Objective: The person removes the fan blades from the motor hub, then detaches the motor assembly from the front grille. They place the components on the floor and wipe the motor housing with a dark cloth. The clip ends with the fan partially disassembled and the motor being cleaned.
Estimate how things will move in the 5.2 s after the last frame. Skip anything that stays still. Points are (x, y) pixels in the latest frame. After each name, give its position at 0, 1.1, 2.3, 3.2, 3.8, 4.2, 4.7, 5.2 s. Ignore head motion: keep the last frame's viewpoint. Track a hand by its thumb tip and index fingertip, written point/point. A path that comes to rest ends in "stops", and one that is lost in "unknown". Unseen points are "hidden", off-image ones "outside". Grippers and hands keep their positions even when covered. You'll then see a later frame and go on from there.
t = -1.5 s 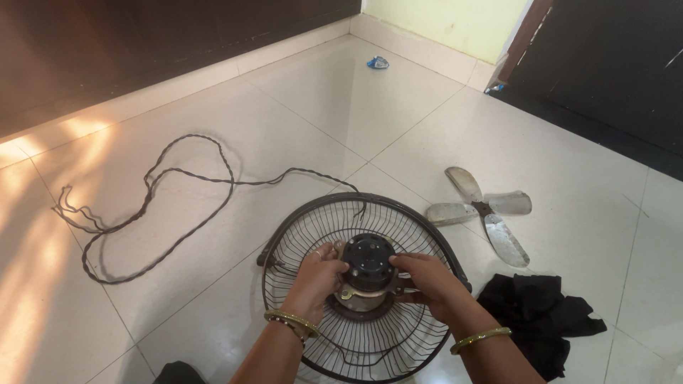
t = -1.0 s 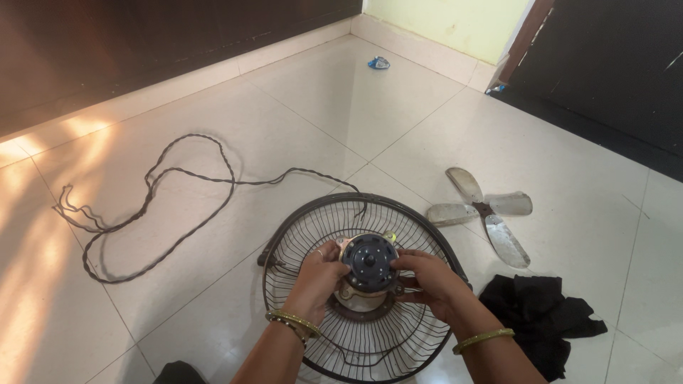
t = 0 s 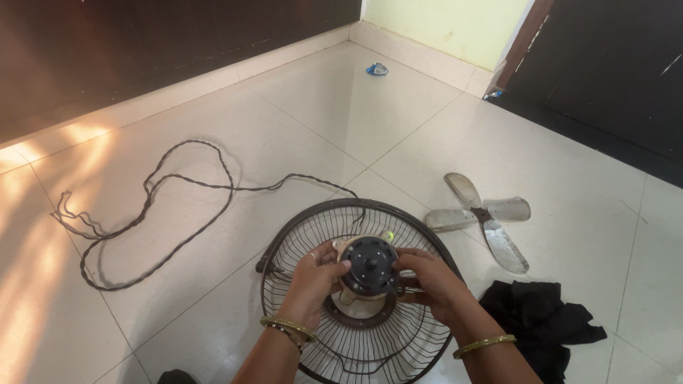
black round fan motor: (368, 267) (367, 271) (363, 270) (354, 247) (363, 260) (388, 262) (497, 241) (484, 250)
left hand: (347, 263)/(338, 245) (346, 257)/(345, 261) (341, 250)/(347, 258) (314, 234)/(342, 256) (331, 237)/(348, 247) (371, 254)/(344, 239) (478, 222)/(474, 216) (471, 206)/(483, 229)
right hand: (398, 261)/(390, 257) (397, 254)/(393, 271) (403, 245)/(390, 260) (392, 258)/(385, 234) (408, 226)/(388, 249) (427, 231)/(403, 255) (522, 218)/(498, 235) (509, 230)/(491, 245)

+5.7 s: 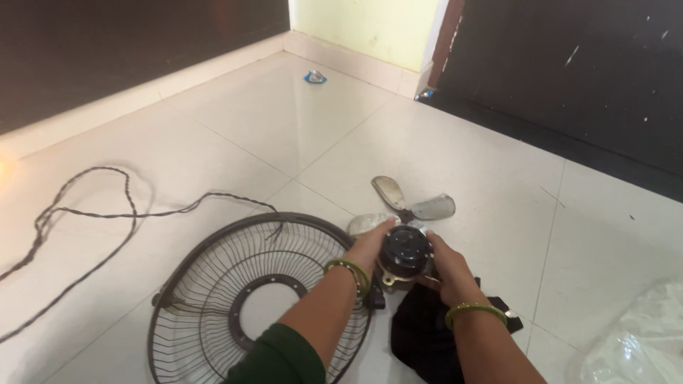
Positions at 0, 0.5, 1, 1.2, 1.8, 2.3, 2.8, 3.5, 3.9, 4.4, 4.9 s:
round black wire fan grille: (265, 305) (265, 305) (265, 305) (265, 305) (265, 305) (279, 309) (280, 301) (259, 282) (261, 277) (261, 265) (236, 261)
left hand: (393, 216)/(402, 228) (399, 219)/(408, 233) (385, 226)/(381, 238) (347, 245)/(338, 252) (243, 278)/(252, 279) (255, 288)/(226, 269) (207, 320)/(189, 303) (177, 306)/(177, 294) (186, 301)/(182, 288) (207, 319)/(183, 295) (212, 304)/(156, 287)
right hand: (429, 233)/(418, 246) (431, 234)/(424, 247) (414, 246)/(411, 259) (394, 260)/(392, 267) (371, 277)/(372, 275) (368, 279)/(376, 272) (372, 300)/(392, 275) (350, 282)/(358, 258) (346, 298)/(351, 283) (341, 296)/(351, 269) (319, 308)/(329, 276)

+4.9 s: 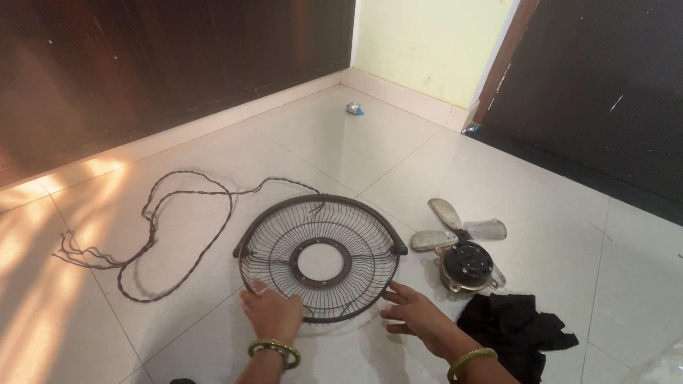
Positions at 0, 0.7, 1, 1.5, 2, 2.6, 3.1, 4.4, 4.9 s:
black round fan motor: (466, 267) (466, 267) (466, 267) (466, 267) (466, 267) (466, 267) (468, 261) (434, 292) (421, 310)
black cloth: (514, 330) (514, 330) (514, 330) (513, 347) (508, 345) (497, 329) (487, 290) (462, 316) (466, 321)
left hand: (292, 297)/(247, 277) (354, 297)/(345, 306) (408, 306)/(401, 296) (488, 314)/(478, 295) (485, 350)/(475, 296) (469, 307)/(465, 288) (470, 286)/(449, 253) (442, 322)/(410, 268) (422, 349)/(402, 294)
right hand: (387, 309)/(391, 283) (406, 294)/(410, 283) (434, 286)/(435, 276) (492, 289)/(492, 282) (481, 309)/(479, 296) (482, 325)/(474, 296) (491, 290)/(494, 279) (469, 319)/(450, 290) (486, 318)/(478, 290)

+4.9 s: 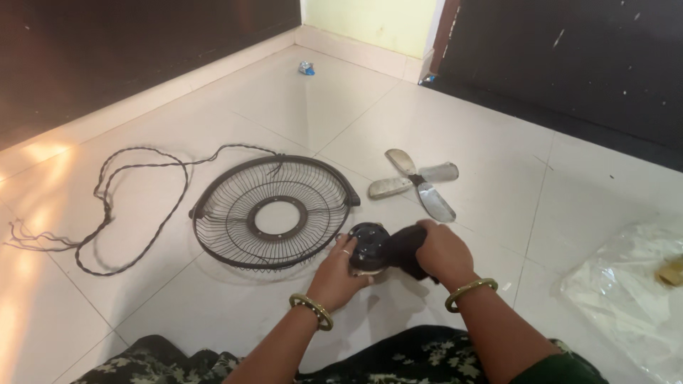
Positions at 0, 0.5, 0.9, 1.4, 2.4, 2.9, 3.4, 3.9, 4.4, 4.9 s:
black cloth: (408, 251) (392, 271) (410, 274) (391, 274) (403, 250) (395, 250) (389, 251) (387, 250) (401, 264) (394, 258)
left hand: (372, 282)/(351, 237) (363, 301)/(353, 246) (356, 313)/(348, 256) (358, 307)/(352, 255) (352, 304)/(351, 256) (351, 301)/(350, 254) (359, 301)/(360, 251) (356, 301)/(360, 256) (352, 299)/(358, 254) (351, 289)/(346, 252)
right hand: (427, 247)/(421, 225) (394, 270)/(384, 236) (419, 262)/(408, 241) (372, 285)/(383, 230) (393, 238)/(390, 225) (387, 238)/(382, 220) (383, 241)/(373, 221) (388, 248)/(371, 233) (393, 255)/(388, 239) (392, 249)/(375, 233)

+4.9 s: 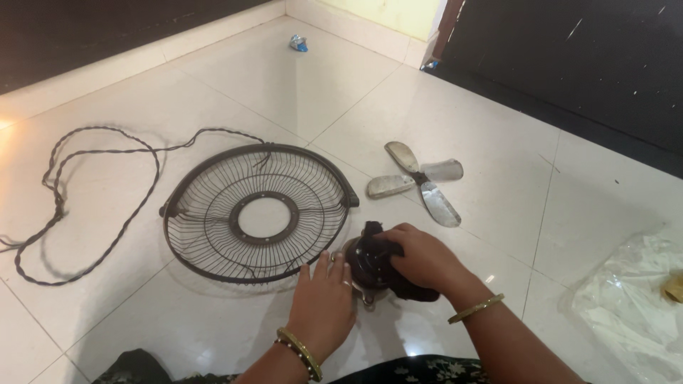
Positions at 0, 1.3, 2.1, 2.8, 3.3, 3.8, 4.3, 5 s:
black cloth: (399, 269) (380, 252) (415, 269) (375, 256) (407, 269) (404, 277) (405, 274) (409, 284)
right hand: (396, 258)/(377, 239) (396, 260)/(365, 243) (410, 255)/(400, 234) (385, 266)/(366, 241) (414, 272)/(397, 269) (387, 266)/(397, 245) (401, 255)/(402, 236) (402, 257)/(402, 243)

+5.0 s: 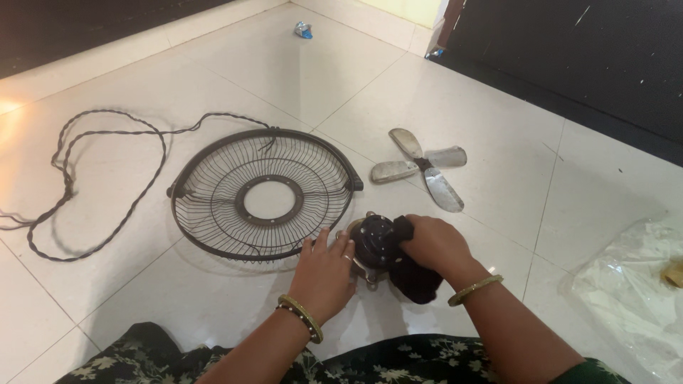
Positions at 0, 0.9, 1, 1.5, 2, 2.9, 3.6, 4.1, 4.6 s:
black cloth: (411, 269) (394, 277) (398, 277) (404, 270) (386, 250) (397, 251) (401, 253) (404, 264) (407, 260)
left hand: (350, 285)/(350, 240) (355, 276)/(355, 229) (355, 279)/(355, 231) (352, 285)/(355, 230) (350, 282)/(351, 238) (356, 282)/(358, 228) stops
right hand: (404, 243)/(404, 229) (373, 255)/(392, 243) (378, 256)/(394, 247) (393, 250)/(401, 238) (382, 246)/(373, 218) (385, 247)/(386, 223) (398, 247)/(386, 230) (406, 250)/(396, 232) (411, 243)/(401, 231)

